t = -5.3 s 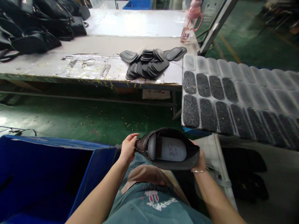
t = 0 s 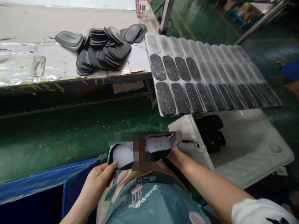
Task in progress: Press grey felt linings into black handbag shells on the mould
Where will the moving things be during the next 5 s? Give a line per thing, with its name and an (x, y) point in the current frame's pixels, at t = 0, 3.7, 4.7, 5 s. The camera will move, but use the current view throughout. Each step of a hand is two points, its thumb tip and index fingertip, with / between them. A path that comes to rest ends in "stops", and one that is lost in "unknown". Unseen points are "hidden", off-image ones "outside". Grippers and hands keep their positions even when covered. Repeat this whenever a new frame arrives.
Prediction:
left hand: (118, 159)/(112, 177) (113, 157)/(109, 170) (113, 159)/(111, 172) (112, 159)/(112, 171)

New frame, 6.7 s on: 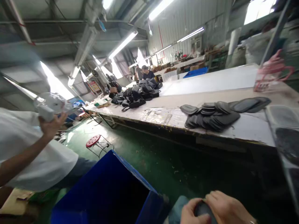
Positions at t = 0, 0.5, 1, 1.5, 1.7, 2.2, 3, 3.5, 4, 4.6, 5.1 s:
black handbag shell with white hinged mould: (206, 213) (205, 209) outside outside outside outside outside outside outside outside outside
left hand: (214, 221)/(207, 203) (204, 211)/(198, 216) (204, 207)/(194, 212) (203, 209)/(191, 217) (205, 215)/(192, 219) (204, 214)/(193, 216) (205, 213)/(193, 216) (202, 213)/(193, 217) (206, 210)/(192, 210) (203, 215)/outside (201, 216)/(195, 223)
right hand: (213, 205)/(208, 211) (205, 211)/(199, 211) (205, 210)/(202, 203) (203, 203)/(200, 202) (202, 200)/(202, 205) (204, 209)/(198, 193) (206, 209)/(201, 200) (204, 211)/(201, 205) (243, 217)/(247, 211) outside unknown

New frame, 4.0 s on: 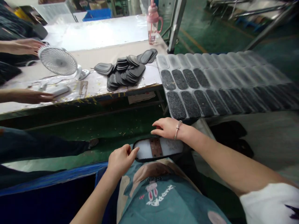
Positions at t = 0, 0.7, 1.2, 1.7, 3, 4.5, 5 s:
left hand: (138, 148)/(131, 157) (138, 153)/(134, 164) (136, 155)/(135, 162) (136, 155)/(136, 161) (137, 156)/(136, 167) (138, 155)/(133, 166) (136, 151)/(133, 161)
right hand: (154, 134)/(156, 130) (187, 141)/(186, 145) unknown

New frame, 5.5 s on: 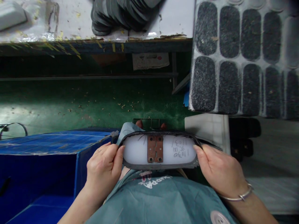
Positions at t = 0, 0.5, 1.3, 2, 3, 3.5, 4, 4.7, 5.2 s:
black handbag shell with white hinged mould: (157, 150) (156, 149) (158, 149) (154, 153) (151, 157) (153, 155) (152, 155) (155, 153) (155, 154)
left hand: (123, 149)/(118, 161) (119, 152)/(117, 163) (123, 150)/(118, 164) (127, 144)/(121, 134) (130, 146)/(130, 137) (122, 152)/(116, 163) (120, 150)/(117, 163) (129, 140)/(124, 143) (126, 143)/(120, 150)
right hand: (196, 150)/(203, 161) (193, 147)/(202, 159) (194, 148)/(202, 158) (132, 137)/(127, 130) (126, 140)/(123, 138) (125, 151)/(125, 135) (124, 155)/(126, 141) (131, 150)/(140, 138) (130, 149)/(138, 139)

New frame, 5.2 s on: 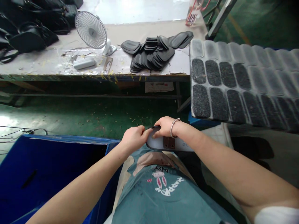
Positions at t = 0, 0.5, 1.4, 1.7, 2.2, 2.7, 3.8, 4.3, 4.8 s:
left hand: (151, 131)/(144, 139) (151, 141)/(149, 153) (148, 137)/(143, 143) (146, 137)/(143, 142) (151, 137)/(142, 140) (151, 132)/(148, 124) (156, 145)/(160, 139) (150, 149)/(159, 150) (154, 149)/(155, 141)
right hand: (153, 137)/(157, 133) (152, 139)/(156, 132) (151, 139)/(155, 132) (151, 141)/(154, 132) (210, 123)/(206, 125) (202, 138)/(202, 143) (203, 145)/(199, 136) (206, 149)/(200, 149) (204, 144)/(205, 148)

